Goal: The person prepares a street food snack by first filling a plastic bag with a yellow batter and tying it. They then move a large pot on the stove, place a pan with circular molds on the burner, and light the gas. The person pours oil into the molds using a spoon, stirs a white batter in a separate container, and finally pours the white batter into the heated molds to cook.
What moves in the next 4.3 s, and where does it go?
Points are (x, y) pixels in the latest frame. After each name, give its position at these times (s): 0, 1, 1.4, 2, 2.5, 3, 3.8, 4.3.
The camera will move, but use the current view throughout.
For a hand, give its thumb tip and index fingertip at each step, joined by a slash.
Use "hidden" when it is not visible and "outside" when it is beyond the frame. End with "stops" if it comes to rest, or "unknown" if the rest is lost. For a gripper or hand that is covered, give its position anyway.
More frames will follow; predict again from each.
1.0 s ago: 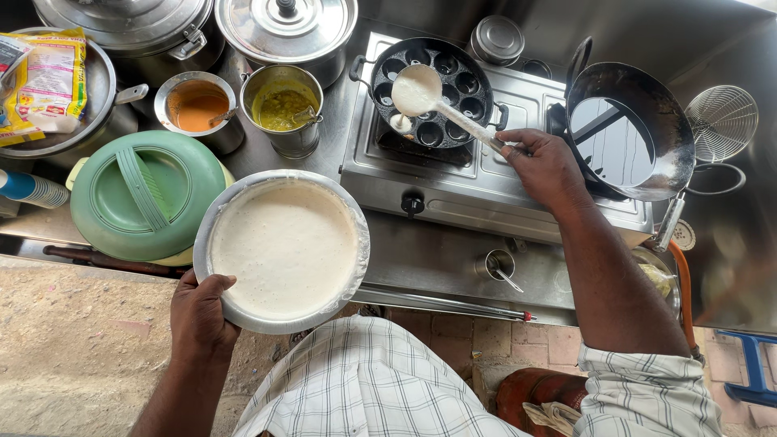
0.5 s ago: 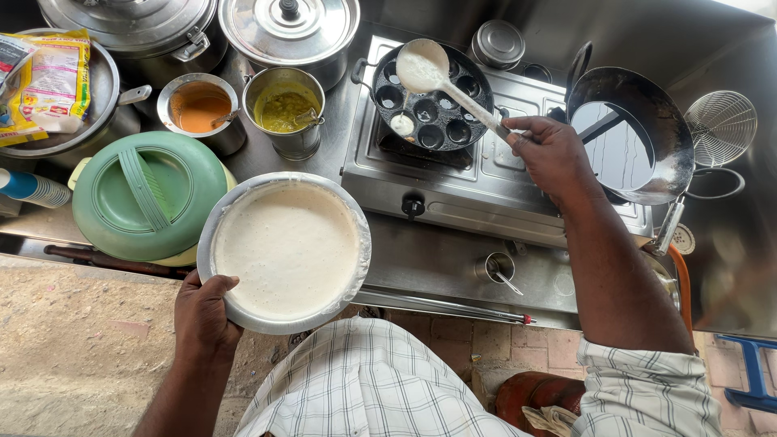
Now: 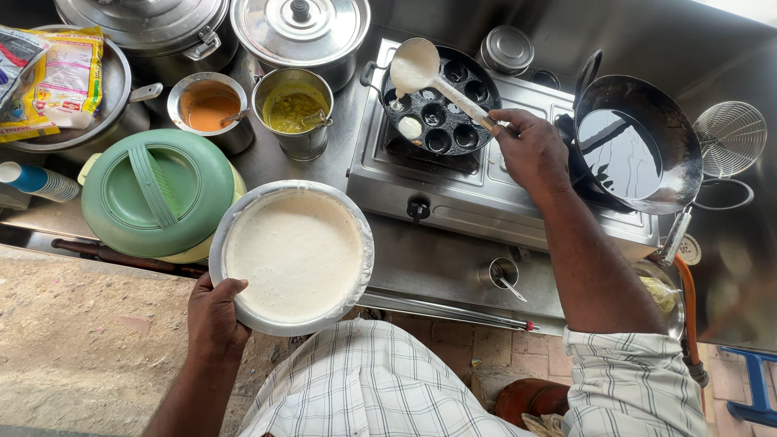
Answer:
steel pot of white batter: (291, 257) (291, 258) (290, 257) (292, 257) (290, 257) (290, 257) (290, 256) (316, 246)
batter-coated metal ladle: (443, 87) (451, 72) (449, 69) (450, 69) (464, 52) (466, 58) (479, 55) (354, 232)
left hand: (241, 283)/(237, 264) (247, 282)/(240, 265) (247, 282)/(239, 265) (247, 281)/(240, 265) (245, 282)/(237, 264) (245, 282)/(238, 265) (247, 279)/(239, 263) (269, 269)/(269, 249)
right hand: (494, 131)/(491, 120) (495, 121)/(493, 106) (491, 110)/(491, 98) (490, 113)/(490, 102) (502, 104)/(499, 90) (507, 109)/(505, 91) (503, 112)/(504, 98) (422, 248)/(403, 238)

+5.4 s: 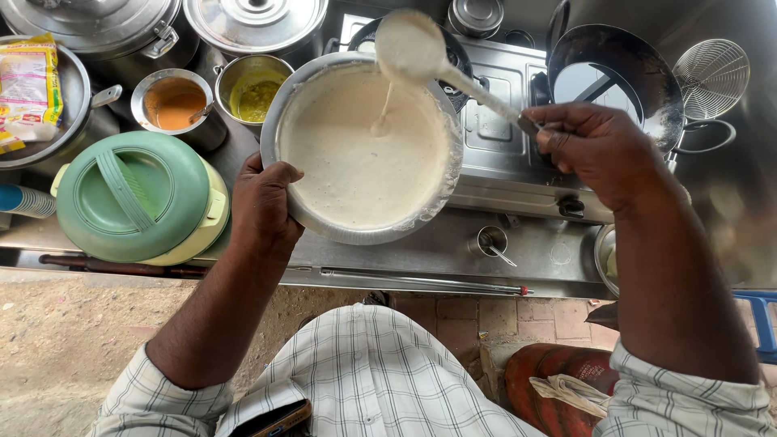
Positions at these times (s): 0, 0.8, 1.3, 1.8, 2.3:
steel pot of white batter: (361, 148) (294, 241) (283, 250) stops
batter-coated metal ladle: (452, 75) (448, 75) (450, 74) (453, 79) (449, 42)
left hand: (295, 172)/(286, 148) (241, 266)/(237, 245) (239, 277)/(233, 260) stops
right hand: (543, 138)/(530, 118) (502, 122)/(495, 107) (503, 121)/(496, 106) (500, 128)/(495, 114) (496, 95)/(492, 77)

